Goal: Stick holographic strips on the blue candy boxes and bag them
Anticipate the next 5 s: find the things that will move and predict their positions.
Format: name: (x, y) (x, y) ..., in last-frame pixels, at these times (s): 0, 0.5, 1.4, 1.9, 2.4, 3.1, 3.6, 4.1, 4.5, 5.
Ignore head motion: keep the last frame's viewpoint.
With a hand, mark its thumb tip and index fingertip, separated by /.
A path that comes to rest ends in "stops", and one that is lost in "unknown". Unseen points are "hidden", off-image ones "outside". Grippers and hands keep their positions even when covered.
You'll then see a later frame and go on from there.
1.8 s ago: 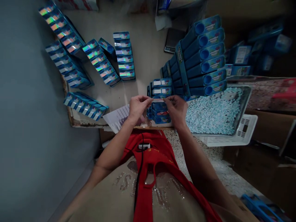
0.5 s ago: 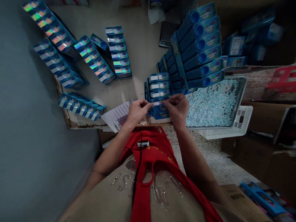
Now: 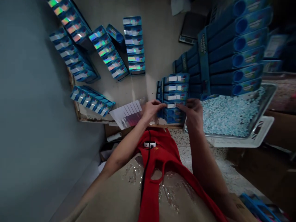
holographic sticker sheet: (127, 113) (131, 113) (131, 116) (133, 116) (134, 116) (136, 114) (130, 111) stops
holographic strip: hidden hidden hidden hidden hidden (147, 117) (155, 122) (165, 123) (171, 115) (171, 112)
left hand: (165, 104)/(161, 105) (138, 103)/(139, 105) (138, 107)/(140, 108) (142, 110)/(142, 112) (141, 111)/(142, 112) (139, 108)/(141, 107) (150, 114)/(152, 117) (161, 123)/(158, 121) (170, 115)/(165, 115) (169, 111)/(164, 112)
right hand: (178, 103)/(187, 102) (146, 115)/(141, 106) (142, 110)/(138, 103) (144, 116)/(142, 108) (146, 115)/(143, 112) (148, 120)/(146, 119) (156, 124)/(159, 126) (169, 123)/(171, 126) (179, 112)/(179, 115) (176, 109)/(181, 113)

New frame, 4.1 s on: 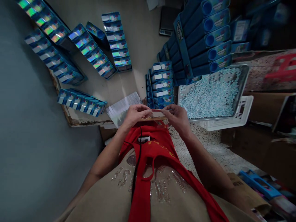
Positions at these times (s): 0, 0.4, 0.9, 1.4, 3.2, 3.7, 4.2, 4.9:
bundle of six blue candy boxes: (162, 86) (162, 86) (162, 86) (162, 86) (144, 76) (111, 25) stops
holographic strip: (160, 85) (160, 85) (160, 85) (160, 85) (141, 76) (109, 25) (109, 21) (109, 21)
holographic strip: (161, 94) (161, 94) (161, 94) (161, 94) (144, 85) (113, 37) (113, 35) (113, 35)
holographic strip: (157, 110) (162, 103) (161, 101) (161, 100) (146, 94) (116, 48) (117, 46) (117, 46)
holographic strip: hidden hidden hidden (170, 109) (148, 102) (119, 59) stops
left hand: (153, 111)/(150, 112) (160, 102)/(156, 105) (159, 100)/(155, 102) (149, 97)/(147, 103) unknown
right hand: (160, 110)/(163, 113) (168, 99)/(169, 103) (166, 98)/(171, 101) (171, 94)/(179, 99) (155, 81)/(153, 74) (128, 37)/(126, 34) unknown

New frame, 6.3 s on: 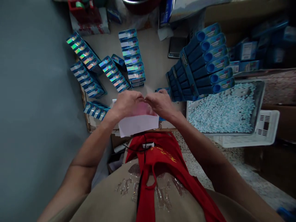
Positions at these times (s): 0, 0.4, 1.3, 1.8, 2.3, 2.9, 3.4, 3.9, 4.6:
holographic sticker sheet: (141, 107) (143, 112) (144, 112) (144, 114) (154, 117) (150, 120) (140, 120) (129, 115) (129, 115)
left hand: (141, 99)/(141, 101) (136, 104)/(131, 104) (128, 105)/(124, 106) (129, 107)/(127, 108) (142, 109)/(140, 112) (133, 116)/(136, 118) (120, 120)/(124, 120) (112, 119)/(116, 120) (115, 118)/(117, 120)
right hand: (147, 101)/(147, 102) (154, 107)/(155, 108) (161, 107)/(161, 112) (160, 109)/(161, 113) (174, 111)/(174, 113) (135, 119)/(132, 114) (127, 123)/(122, 115) (121, 124)/(113, 118) (119, 123)/(118, 122)

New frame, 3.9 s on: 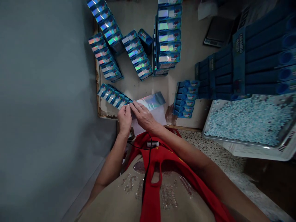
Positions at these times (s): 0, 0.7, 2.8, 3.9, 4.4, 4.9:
holographic sticker sheet: (148, 104) (148, 104) (143, 98) stops
holographic strip: hidden (132, 109) (187, 81) stops
left hand: (129, 104)/(133, 107) (132, 104)/(133, 107) (179, 80)/(176, 80) (182, 86)/(178, 90) (183, 86)/(178, 89) (181, 89)/(181, 87)
right hand: (137, 112)/(129, 104) (135, 111)/(133, 109) (199, 79)/(199, 81) (196, 85)/(200, 85) (193, 87)/(201, 84) (197, 90)/(201, 87)

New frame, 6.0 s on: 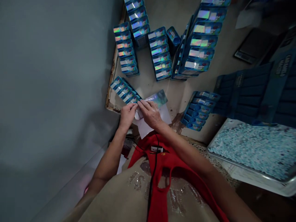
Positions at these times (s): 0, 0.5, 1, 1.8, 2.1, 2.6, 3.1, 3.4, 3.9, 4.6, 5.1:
holographic sticker sheet: (151, 103) (156, 104) (159, 102) (159, 102) (159, 102) (159, 102) (159, 102) (159, 102) (159, 102) (159, 102) (158, 104)
holographic strip: hidden (156, 115) (175, 113) (201, 106) (201, 104) stops
holographic strip: hidden hidden hidden (198, 119) (196, 118) (198, 116) (202, 119) (199, 120) (197, 112) stops
left hand: (137, 105)/(140, 107) (139, 102)/(139, 100) (170, 110)/(168, 106) (196, 105)/(197, 101) (194, 103)/(196, 99) (195, 103)/(190, 100) (197, 106)/(195, 107) (203, 119)/(194, 118) (193, 109)/(188, 109) (192, 110)/(187, 112) (149, 108)/(146, 104)
right hand: (142, 110)/(137, 104) (160, 118)/(158, 117) (177, 117)/(175, 118) (207, 106)/(204, 109) (206, 105)/(204, 108) (204, 105)/(210, 108) (216, 106)/(213, 112) (211, 107)/(210, 113) (207, 111)/(212, 111) (205, 111)/(211, 114) (208, 119)/(214, 117)

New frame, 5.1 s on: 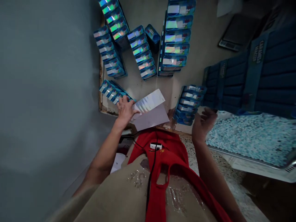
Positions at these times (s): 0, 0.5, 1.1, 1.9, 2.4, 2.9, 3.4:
holographic strip: hidden hidden (147, 118) (181, 117) (182, 112) stops
holographic strip: hidden hidden hidden (180, 131) (183, 125) stops
left hand: (138, 108)/(135, 105) (135, 105)/(136, 106) (131, 100)/(132, 99) (179, 115)/(175, 117) (180, 110)/(177, 112) stops
right hand: (195, 114)/(201, 111) (138, 107)/(135, 101) (148, 116)/(147, 116) (187, 116)/(185, 119) (189, 111)/(187, 115) stops

